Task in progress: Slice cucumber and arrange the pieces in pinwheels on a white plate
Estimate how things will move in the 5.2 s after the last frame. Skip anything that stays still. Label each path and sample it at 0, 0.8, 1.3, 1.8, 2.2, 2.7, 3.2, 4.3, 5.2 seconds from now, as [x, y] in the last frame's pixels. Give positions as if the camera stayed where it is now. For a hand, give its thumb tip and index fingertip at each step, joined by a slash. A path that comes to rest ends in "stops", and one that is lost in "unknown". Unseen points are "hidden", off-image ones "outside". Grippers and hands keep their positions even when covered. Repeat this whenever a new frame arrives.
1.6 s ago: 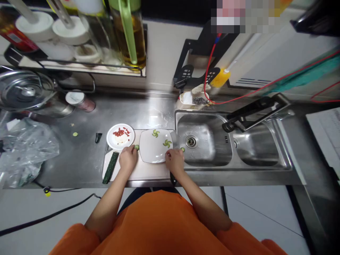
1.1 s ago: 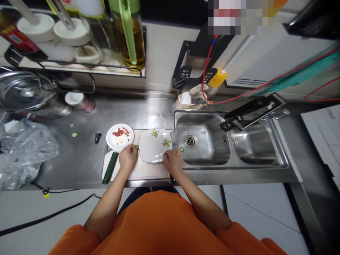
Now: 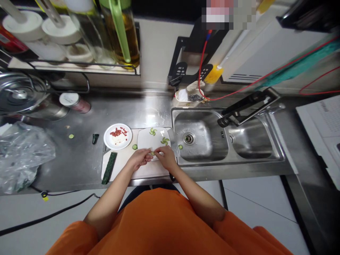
thin cucumber slice: hidden hidden hidden hidden hidden hidden [136, 147] [134, 147] [151, 151]
left hand: [151, 147]/[152, 153] [151, 152]/[153, 152] [151, 152]/[154, 152] [152, 152]/[153, 153] [152, 153]/[153, 153] [152, 153]/[153, 153] [133, 146]/[133, 144] [133, 148]/[132, 148] [150, 149]/[152, 150]
right hand: [155, 152]/[154, 153] [158, 155]/[157, 152] [156, 154]/[156, 157] [156, 161]/[154, 159] [155, 162]/[154, 160] [155, 162]/[154, 159] [168, 152]/[165, 151] [164, 157]/[162, 156] [153, 149]/[152, 150]

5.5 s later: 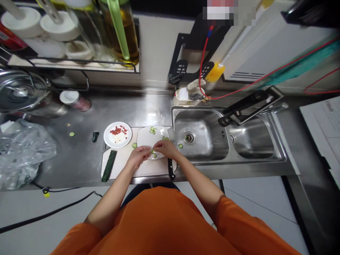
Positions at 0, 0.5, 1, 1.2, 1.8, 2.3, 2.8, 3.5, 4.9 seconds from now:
left hand: [151, 150]/[150, 149] [151, 154]/[152, 155] [152, 155]/[153, 155] [151, 155]/[152, 155] [152, 155]/[153, 155] [151, 155]/[153, 155] [142, 152]/[144, 151] [134, 147]/[133, 144] [129, 150]/[129, 151]
right hand: [155, 148]/[153, 149] [156, 150]/[155, 151] [156, 150]/[155, 151] [156, 150]/[155, 152] [155, 150]/[154, 151] [155, 150]/[154, 151] [158, 149]/[157, 150] [161, 154]/[159, 155] [146, 149]/[145, 151]

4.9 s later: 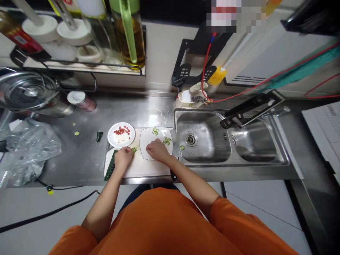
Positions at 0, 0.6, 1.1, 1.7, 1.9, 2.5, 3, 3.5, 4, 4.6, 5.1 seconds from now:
thin cucumber slice: [134, 149] [140, 148] [146, 147] [144, 144] stops
left hand: [132, 150]/[131, 151] [140, 148]/[139, 146] [143, 148]/[145, 146] [142, 144]/[142, 143] [141, 144]/[142, 143] [142, 144]/[141, 142] [142, 144]/[141, 142] [133, 151]/[131, 147] [134, 150]/[132, 148] [134, 150]/[132, 147] [138, 149]/[137, 148]
right hand: [149, 149]/[148, 152] [143, 146]/[141, 147] [148, 145]/[146, 146] [148, 140]/[147, 141] [148, 140]/[147, 142] [149, 143]/[147, 142] [150, 146]/[146, 143] [157, 150]/[154, 148] [155, 153]/[152, 152] [154, 154]/[151, 152] [151, 151]/[148, 149]

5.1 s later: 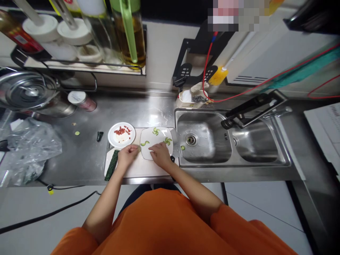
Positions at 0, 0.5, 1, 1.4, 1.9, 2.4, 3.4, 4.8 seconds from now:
thin cucumber slice: [139, 148] [147, 150] [146, 148] [146, 146] [146, 145] stops
left hand: [138, 149]/[137, 148] [147, 150]/[144, 144] [145, 144]/[147, 147] [144, 146]/[145, 144] [145, 143]/[143, 143] [143, 141]/[144, 140] stops
right hand: [151, 151]/[148, 150] [149, 149]/[148, 150] [148, 146]/[147, 147] [149, 147]/[148, 148] [148, 147]/[148, 148] [149, 145]/[148, 148] [149, 143]/[148, 142] [148, 143]/[146, 143]

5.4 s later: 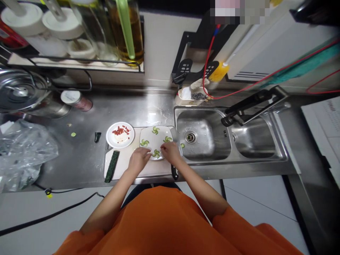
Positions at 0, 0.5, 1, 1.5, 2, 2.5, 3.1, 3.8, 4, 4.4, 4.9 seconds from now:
left hand: [150, 153]/[150, 151] [155, 159]/[156, 157] [155, 160]/[157, 157] [151, 154]/[157, 150] [153, 155]/[156, 151] [156, 157]/[155, 157] [155, 158]/[156, 157] [135, 148]/[136, 145] [120, 143]/[119, 140] [116, 136]/[115, 134] [116, 136]/[116, 136]

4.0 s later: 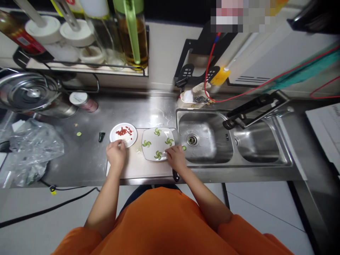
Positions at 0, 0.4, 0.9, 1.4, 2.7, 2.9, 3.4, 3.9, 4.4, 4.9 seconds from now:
small red chili piece: hidden hidden [120, 135] [144, 143] [147, 144] stops
left hand: [122, 143]/[121, 141] [119, 136]/[118, 135] [119, 137]/[119, 136] [144, 143]/[144, 144] [145, 143]/[145, 149] [144, 142]/[145, 146] [145, 143]/[147, 145] [144, 143]/[146, 144] [134, 140]/[132, 140] [133, 140]/[133, 141]
right hand: [168, 152]/[165, 152] [165, 155]/[162, 155] [166, 153]/[163, 153] [156, 146]/[154, 145] [149, 144]/[148, 146] [149, 143]/[148, 146] [149, 144]/[148, 146] [150, 144]/[150, 146] [155, 145]/[153, 148] [156, 146]/[154, 148]

